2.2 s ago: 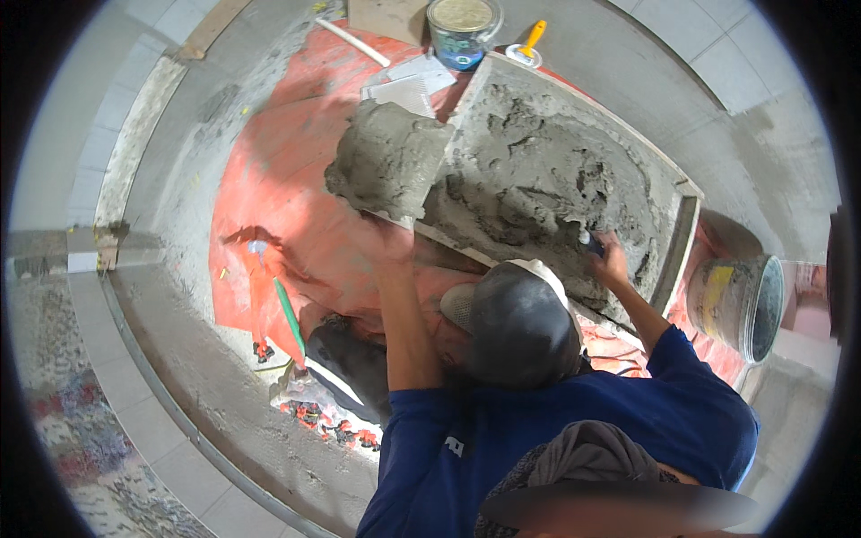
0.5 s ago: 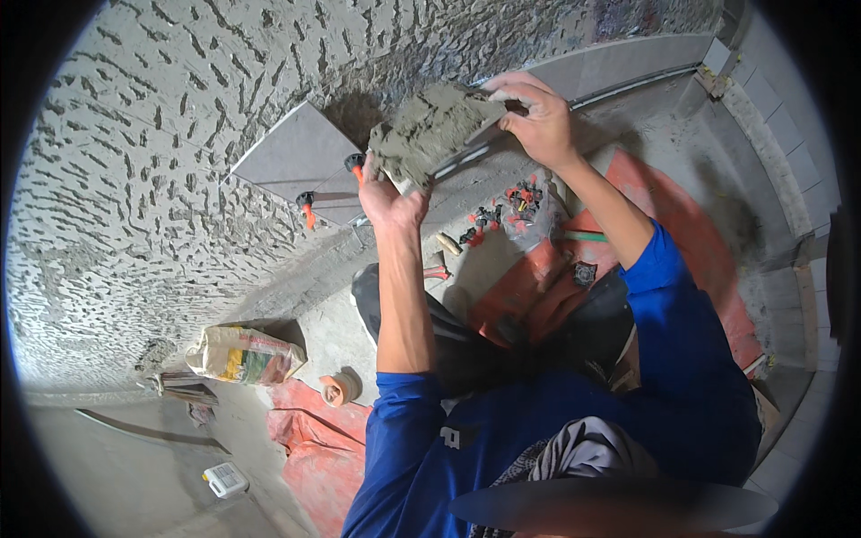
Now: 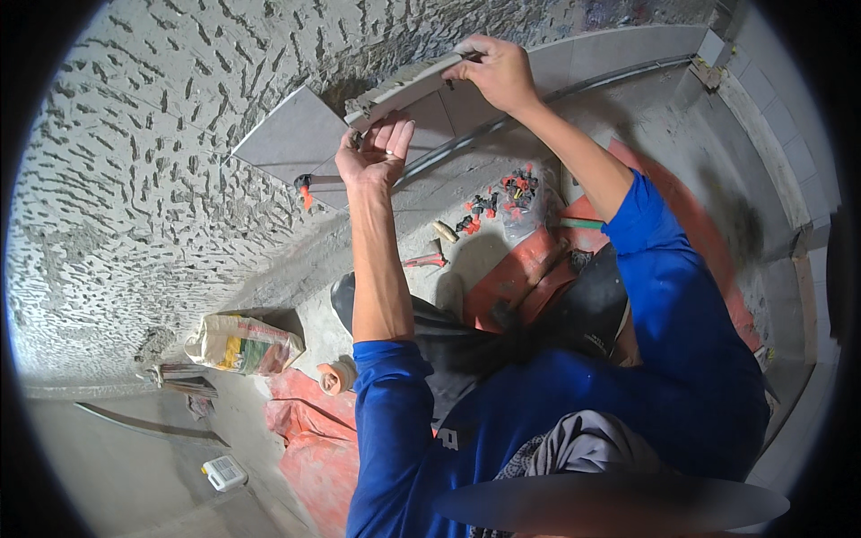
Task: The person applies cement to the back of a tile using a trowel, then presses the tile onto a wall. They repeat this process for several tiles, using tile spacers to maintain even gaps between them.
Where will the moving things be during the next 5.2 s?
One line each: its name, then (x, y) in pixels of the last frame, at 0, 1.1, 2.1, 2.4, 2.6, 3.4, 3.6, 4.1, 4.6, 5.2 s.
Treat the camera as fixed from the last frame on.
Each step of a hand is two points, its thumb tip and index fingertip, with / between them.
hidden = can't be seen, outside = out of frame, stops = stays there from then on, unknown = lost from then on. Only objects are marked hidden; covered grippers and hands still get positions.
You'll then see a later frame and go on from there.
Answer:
square tile coated with cement: (408, 89) (383, 84) (375, 76) stops
left hand: (352, 128)/(378, 114) (345, 122)/(376, 115) (384, 80)/(386, 103) (383, 79)/(385, 102) (382, 81)/(384, 102) (380, 85)/(382, 105) (378, 85)/(382, 104) (312, 92)/(296, 94) (369, 107)/(354, 104) (384, 111)/(376, 108)
right hand: (446, 70)/(449, 61) (409, 50)/(424, 45) (400, 43)/(420, 38) (409, 23)/(418, 12) (419, 27)/(418, 2) (415, 56)/(428, 7) (421, 58)/(433, 17) (441, 82)/(444, 80) (419, 39)/(422, 6) (402, 44)/(392, 13)

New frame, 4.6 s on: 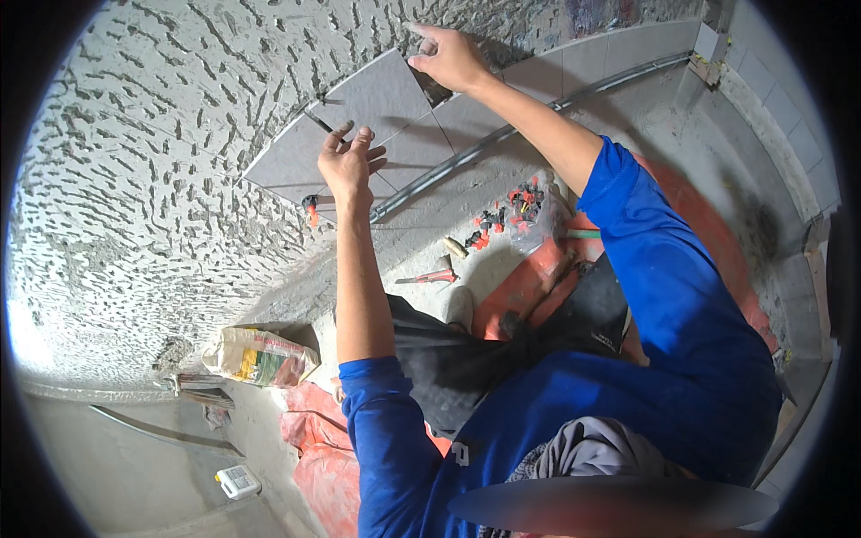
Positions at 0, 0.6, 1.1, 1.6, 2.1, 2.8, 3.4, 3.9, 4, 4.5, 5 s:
square tile coated with cement: (371, 100) (369, 100) (373, 110) (406, 144) (469, 155) (638, 204) (683, 349) (661, 390) (649, 407) (611, 441) (628, 422)
blue-handled trowel: hidden hidden hidden hidden hidden (601, 470) (538, 463) (535, 478) (533, 477) (563, 486) (531, 509)
left hand: (366, 128)/(355, 126) (382, 131)/(376, 128) (361, 151)/(393, 144) (371, 162)/(386, 134) (430, 175)/(451, 150) (606, 182)/(632, 197) (682, 314)/(691, 338) (651, 372)/(665, 374) (634, 397)/(654, 393) (585, 425)/(614, 427) (600, 410)/(628, 404)
right hand: (410, 60)/(410, 29) (393, 66)/(382, 37) (391, 70)/(389, 56) (455, 143)/(456, 133) (533, 177)/(527, 172) (669, 466)/(673, 470) (521, 462)/(523, 469) (518, 478)/(519, 482) (519, 474)/(523, 478) (546, 479)/(549, 487) (501, 508)/(502, 513)

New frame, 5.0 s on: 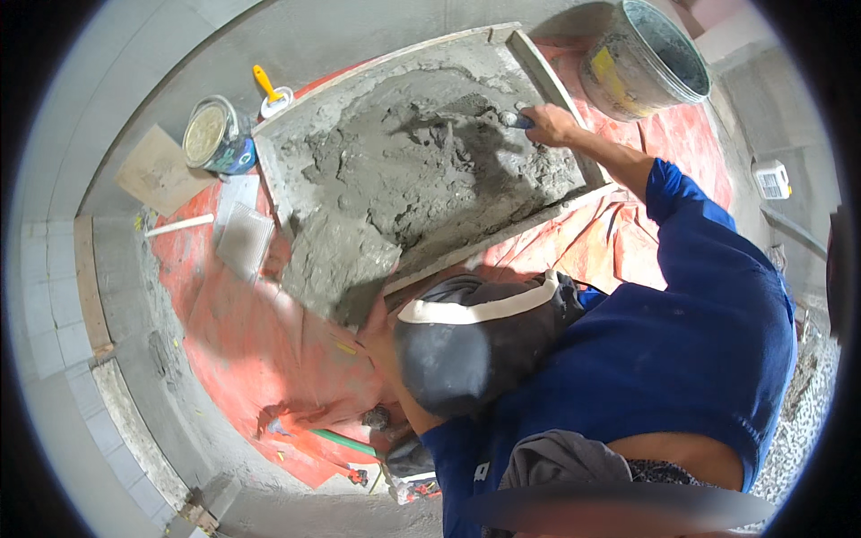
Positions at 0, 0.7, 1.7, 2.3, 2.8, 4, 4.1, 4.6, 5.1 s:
square tile coated with cement: (339, 265) (317, 328) (307, 312) (310, 331) (305, 362) (302, 374) stops
blue-handled trowel: (487, 121) (522, 144) (497, 158) (394, 119) (334, 114) (370, 162) (369, 158) (394, 158) (381, 176)
left hand: (382, 292)/(338, 285) (361, 312)/(318, 304) (346, 332)/(303, 323) (346, 338)/(291, 349) (293, 417)/(274, 374) (298, 423)/(280, 387) (301, 418)/(288, 385) (302, 430)/(280, 392) (295, 421)/(281, 382)
right hand: (530, 133)/(527, 122) (529, 158)/(532, 150) (502, 147)/(510, 162) (440, 126)/(436, 113) (365, 109)/(357, 103) (411, 161)/(406, 146) (403, 160)/(411, 143) (417, 163)/(433, 162) (426, 177)/(415, 162)

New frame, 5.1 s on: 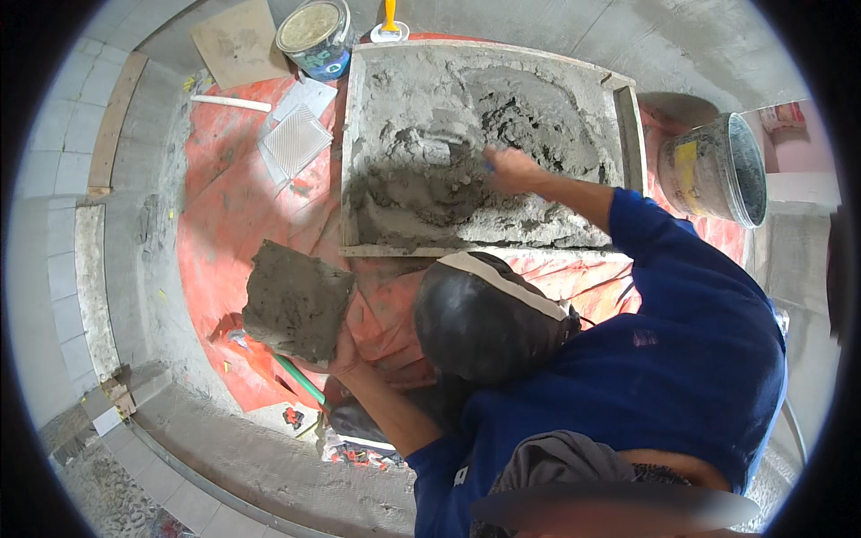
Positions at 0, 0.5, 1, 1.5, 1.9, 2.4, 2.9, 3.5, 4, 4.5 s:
square tile coated with cement: (296, 303) (291, 309) (287, 315) (268, 313) (264, 324) (280, 325) (273, 341) stops
blue-handled trowel: (455, 149) (451, 126) (432, 117) (508, 173) (477, 175) (552, 164) (485, 156) (476, 150) (474, 149) (492, 152)
right hand: (494, 171)/(490, 153) (481, 154)/(479, 140) (472, 139)/(470, 122) (538, 196)/(542, 182) (504, 189)/(517, 179) (559, 181)/(567, 171) (525, 183)/(519, 169) (485, 158)/(509, 170) (481, 173)/(488, 174) (511, 162)/(521, 174)

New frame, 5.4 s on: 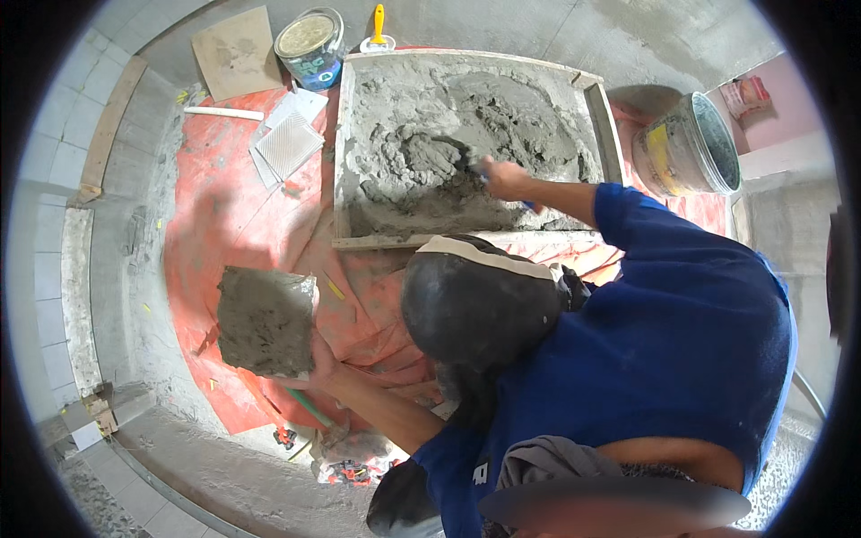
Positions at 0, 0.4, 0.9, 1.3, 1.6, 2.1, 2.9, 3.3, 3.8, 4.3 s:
square tile coated with cement: (266, 321) (267, 319) (265, 318) (267, 322) (272, 314) (309, 261) (291, 311) (294, 305) (303, 308) (271, 333)
blue-handled trowel: (460, 159) (522, 120) (474, 168) (503, 146) (501, 165) (368, 150) (357, 198) (268, 241) (386, 194) (519, 137)
left hand: (297, 327)/(245, 333) (310, 324)/(241, 329) (301, 316)/(245, 330) (301, 322)/(247, 332) (307, 321)/(258, 328) (287, 334)/(276, 287) (276, 366)/(268, 316) (284, 351)/(275, 305) (290, 349)/(276, 309) (294, 347)/(253, 330)
right hand: (488, 178)/(489, 164) (550, 150)/(546, 134) (490, 192)/(491, 178) (547, 165)/(539, 149) (525, 183)/(525, 175) (420, 188)/(410, 174) (406, 194)/(385, 186) (374, 207)/(339, 217) (450, 154)/(432, 155) (532, 141)/(545, 146)

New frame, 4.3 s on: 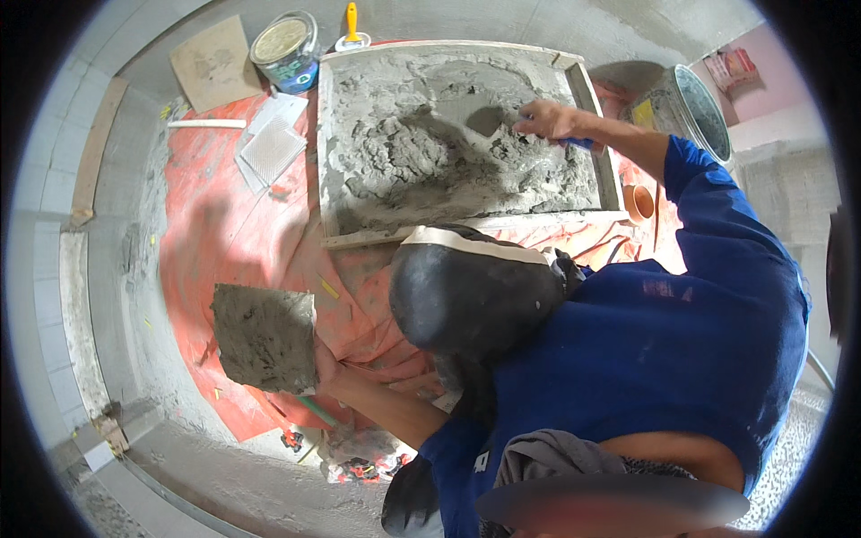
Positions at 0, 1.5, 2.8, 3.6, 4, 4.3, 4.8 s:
square tile coated with cement: (265, 338) hidden (285, 304) (288, 325) (258, 335) (258, 337) (227, 332)
blue-handled trowel: (500, 122) (297, 118) (300, 212) (226, 296) (254, 278) (221, 266) (311, 223)
right hand: (513, 125)/(528, 130) (396, 136)/(382, 106) (322, 141)/(283, 152) (203, 208)/(194, 215) (246, 202)/(269, 182) (255, 193)/(249, 172) (372, 222)/(349, 200)

